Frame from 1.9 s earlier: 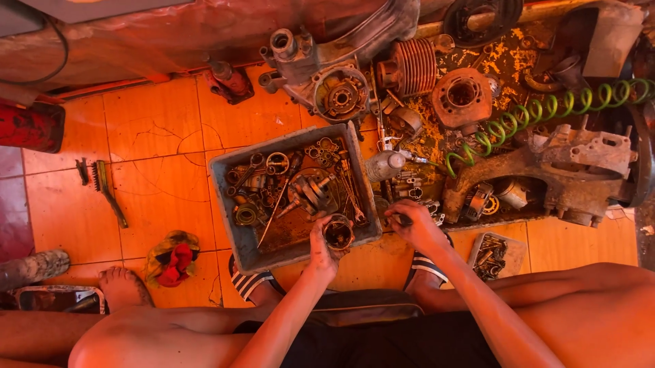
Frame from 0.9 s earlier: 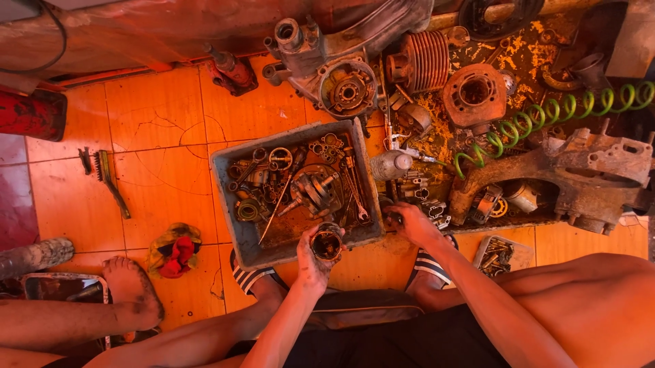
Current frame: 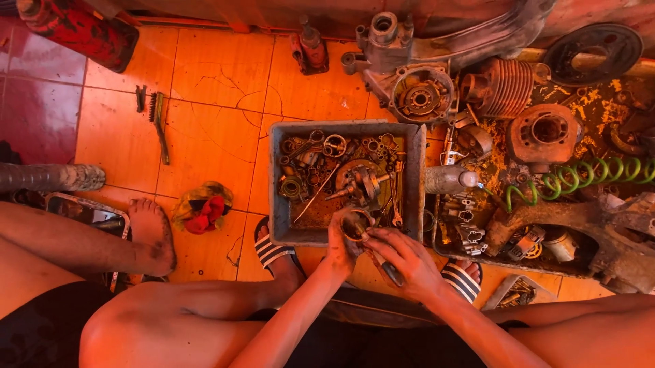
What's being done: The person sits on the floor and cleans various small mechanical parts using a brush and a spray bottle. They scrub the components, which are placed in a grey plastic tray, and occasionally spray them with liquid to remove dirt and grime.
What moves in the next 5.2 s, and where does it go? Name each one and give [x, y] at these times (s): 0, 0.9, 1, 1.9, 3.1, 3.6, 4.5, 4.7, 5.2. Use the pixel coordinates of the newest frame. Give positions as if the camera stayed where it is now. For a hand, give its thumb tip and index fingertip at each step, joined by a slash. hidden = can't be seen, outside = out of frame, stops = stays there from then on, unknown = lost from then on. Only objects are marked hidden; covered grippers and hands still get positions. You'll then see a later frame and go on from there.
small paintbrush with dark handle tip: [384, 263] [370, 256] [374, 252] [367, 246] [371, 238] [377, 236] [369, 243] [370, 236] [374, 242]
left hand: [351, 208]/[368, 221] [320, 211]/[354, 209] [324, 215]/[332, 207] [326, 210]/[336, 203] [368, 242]/[340, 204] [331, 209]/[348, 202] [339, 216]/[344, 206] [350, 214]/[345, 198] [365, 209]/[349, 193]
right hand: [376, 256]/[364, 239] [370, 262]/[349, 242] [366, 257]/[351, 240] [356, 247]/[353, 235] [352, 241]/[359, 233] [358, 237]/[365, 231] [353, 247]/[360, 232] [356, 235]/[361, 225] [368, 247]/[366, 232]

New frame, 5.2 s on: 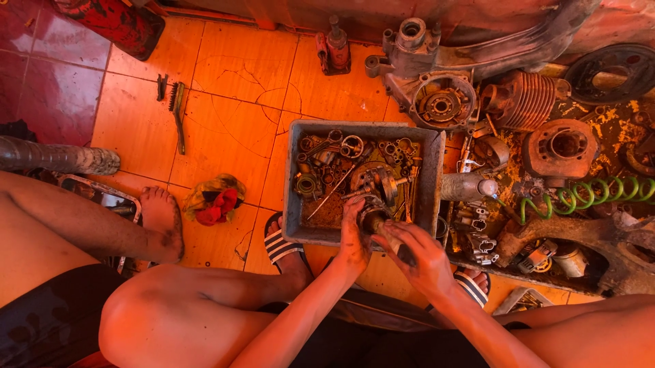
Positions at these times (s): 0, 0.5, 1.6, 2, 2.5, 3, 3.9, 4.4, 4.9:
small paintbrush with dark handle tip: [393, 243] [409, 232] [388, 252] [389, 252] [395, 245] [402, 242] [416, 233] [410, 241] [401, 250]
left hand: [381, 211]/[365, 195] [366, 198]/[357, 200] [361, 198]/[355, 203] [358, 197]/[371, 203] [359, 199]/[370, 200] [356, 197]/[365, 207] [369, 205]/[367, 204] [384, 211]/[370, 200] [382, 216]/[361, 201]
right hand: [386, 248]/[386, 233] [390, 227]/[402, 235] [372, 242]/[389, 252] [378, 247]/[392, 252] [376, 234]/[393, 243] [381, 234]/[395, 244] [396, 218]/[403, 235] [390, 227]/[400, 244] [378, 230]/[387, 247]

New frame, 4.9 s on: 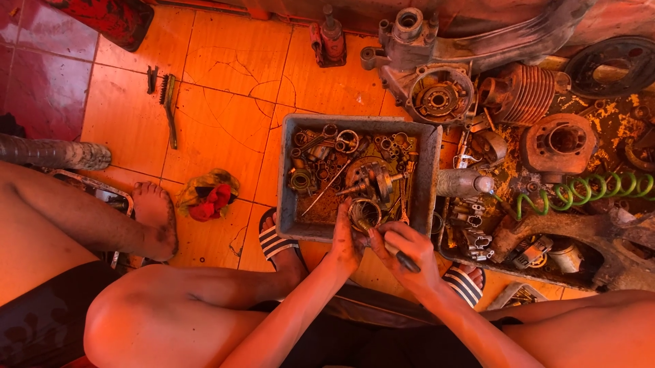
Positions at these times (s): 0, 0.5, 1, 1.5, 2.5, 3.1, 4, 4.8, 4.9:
metal piston: [364, 215] [366, 218] [372, 218] [371, 222] [330, 200] [307, 147] [328, 162] [316, 173] [317, 172]
small paintbrush with dark handle tip: [394, 250] [405, 223] [416, 226] [400, 231] [380, 205] [339, 126] [383, 142] [439, 219] [434, 227]
left hand: [376, 215]/[356, 199] [346, 200]/[354, 204] [377, 201]/[364, 191] [351, 212]/[356, 208] [334, 190]/[319, 192] [302, 133]/[286, 143] [336, 181]/[334, 157] [312, 171]/[317, 156] [315, 166]/[319, 154]
right hand: [370, 230]/[380, 247] [394, 211]/[393, 241] [393, 212]/[394, 231] [378, 217]/[384, 228] [358, 197]/[367, 187] [313, 125]/[311, 124] [358, 137]/[361, 141] [437, 199]/[422, 200] [423, 207]/[422, 211]

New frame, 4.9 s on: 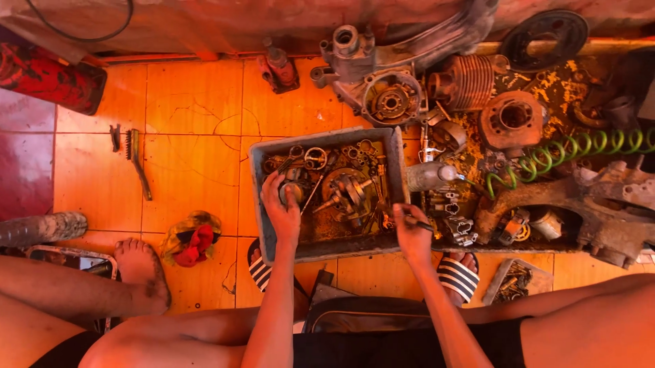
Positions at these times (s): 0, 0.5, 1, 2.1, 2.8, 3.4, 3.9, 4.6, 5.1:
small paintbrush with dark handle tip: [411, 221] [386, 197] [383, 197] [407, 206] hidden hidden [375, 215] stops
rounded metal gear selector housing: [448, 136] [448, 136] [448, 136] [448, 136] [458, 131] [457, 135] [465, 122] [396, 176] [372, 217]
left hand: [284, 187]/[285, 175] [371, 194]/[341, 169] [364, 206]/[343, 166] [417, 186]/[422, 179] [447, 139]/[464, 114] [442, 141]/[465, 119] [462, 117]/[453, 110] [371, 149]/[379, 144] [340, 193]/[366, 180]
right hand: [396, 204]/[398, 208] [379, 189]/[389, 166] [375, 187]/[375, 173] [409, 215]/[406, 214] [448, 148]/[466, 131] [448, 145]/[456, 127] [469, 125]/[471, 113] [402, 198]/[411, 140] [380, 241]/[387, 203]

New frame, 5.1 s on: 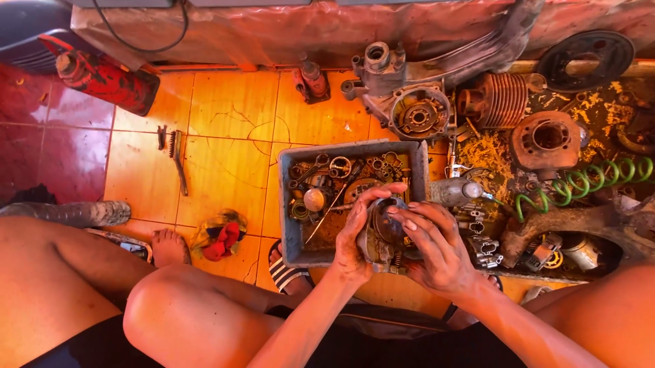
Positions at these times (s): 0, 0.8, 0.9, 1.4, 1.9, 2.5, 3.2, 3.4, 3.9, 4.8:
rounded metal gear selector housing: [386, 231] [385, 241] [386, 241] [388, 236] [387, 233] [390, 228] [371, 201] [371, 202] [383, 195] [400, 176]
left hand: [357, 205]/[383, 195] [347, 208]/[401, 180] [350, 206]/[403, 179] [350, 203]/[405, 177] [367, 236]/[407, 178] [369, 200]/[409, 180] [344, 179]/[365, 168] [351, 184]/[363, 169] [353, 187]/[363, 170] [361, 181]/[368, 177]
right hand: [392, 256]/[401, 219] [390, 264]/[412, 211] [392, 264]/[414, 209] [393, 257]/[419, 207] [394, 249]/[422, 205] [399, 239]/[430, 194] [399, 230]/[405, 213] [401, 227]/[407, 212] [419, 210]/[421, 194] [438, 189]/[441, 181]

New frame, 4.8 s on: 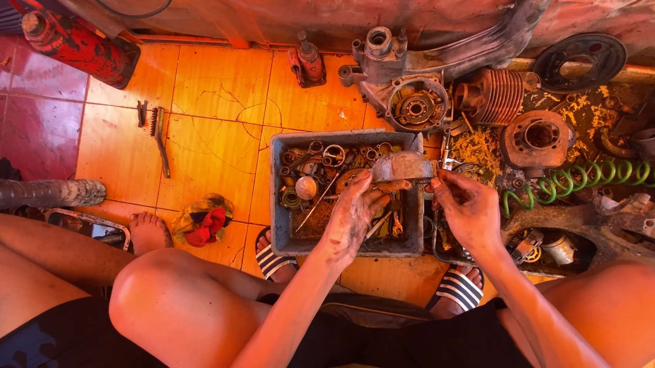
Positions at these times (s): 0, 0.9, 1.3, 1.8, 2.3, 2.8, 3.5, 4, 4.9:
small paintbrush with dark handle tip: [378, 225] [378, 225] [378, 225] [378, 225] [378, 225] [378, 225] hidden hidden [476, 240]
rounded metal gear selector housing: [403, 169] [404, 169] [389, 192] [384, 189] [381, 184] [354, 189] [365, 209] [366, 211] [395, 229]
left hand: [363, 172]/[367, 168] [365, 169]/[376, 169] [352, 177]/[381, 175] [342, 177]/[366, 172] [365, 177]/[380, 166] [331, 179]/[355, 169] [347, 190]/[363, 190] [347, 196]/[359, 196] [377, 214]/[394, 218]
right hand: [438, 184]/[441, 175] [435, 185]/[441, 176] [417, 209]/[413, 192] [424, 225]/[405, 211] [416, 222]/[397, 215] [411, 213]/[400, 205] [381, 241]/[373, 237] [379, 242]/[382, 225] [470, 231]/[466, 229]

